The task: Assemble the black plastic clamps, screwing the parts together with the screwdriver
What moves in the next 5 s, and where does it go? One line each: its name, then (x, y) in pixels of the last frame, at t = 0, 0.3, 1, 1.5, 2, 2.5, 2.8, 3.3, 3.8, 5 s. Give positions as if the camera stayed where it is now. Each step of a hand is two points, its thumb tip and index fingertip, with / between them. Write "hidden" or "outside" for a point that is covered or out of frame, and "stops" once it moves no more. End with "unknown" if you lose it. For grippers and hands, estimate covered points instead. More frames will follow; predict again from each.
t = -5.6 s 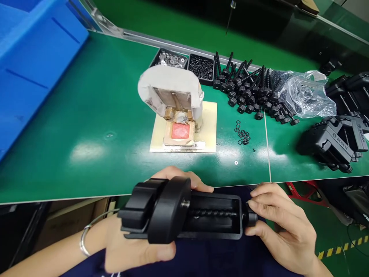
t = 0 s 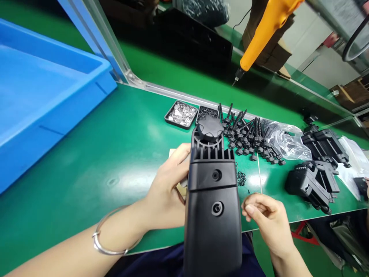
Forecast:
black plastic clamp: hidden (212, 192) (217, 190) (216, 191) (215, 191) (213, 191) (219, 190) (224, 191) (225, 190) hidden
orange electric screwdriver: (264, 32) (264, 32) (264, 32) (264, 32) (264, 32) (264, 32) (264, 32) (264, 32) (264, 32) (328, 50)
small silver washer: (244, 206) (258, 205) (220, 176) (224, 174) (220, 172) (217, 171) (227, 170) (232, 172) (237, 174) hidden
small black screw: (248, 192) (248, 192) (248, 192) (248, 192) (250, 187) (258, 186) (230, 187) (214, 173) (235, 175) hidden
right hand: (243, 203)/(241, 211) (263, 215)/(261, 213) (232, 183)/(209, 195) (278, 172)/(266, 157) (251, 190)/(248, 189) (259, 183)/(257, 192) unknown

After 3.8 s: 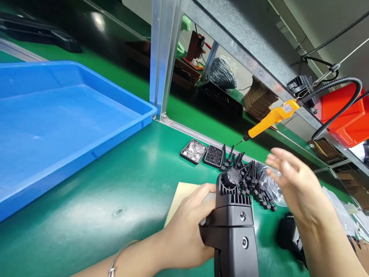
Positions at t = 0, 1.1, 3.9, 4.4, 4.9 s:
black plastic clamp: (235, 231) (277, 265) (242, 236) (239, 231) (228, 224)
orange electric screwdriver: (272, 119) (304, 152) hidden hidden (327, 134)
small silver washer: (243, 216) (277, 239) (251, 217) (247, 212) (235, 205)
small black screw: (243, 216) (277, 239) (251, 217) (247, 212) (235, 205)
left hand: (219, 231)/(237, 211) (290, 170)/(278, 122) (222, 232)/(232, 225) (221, 232)/(230, 225) (219, 266)/(222, 185)
right hand: (277, 162)/(273, 149) (297, 139)/(290, 143) unknown

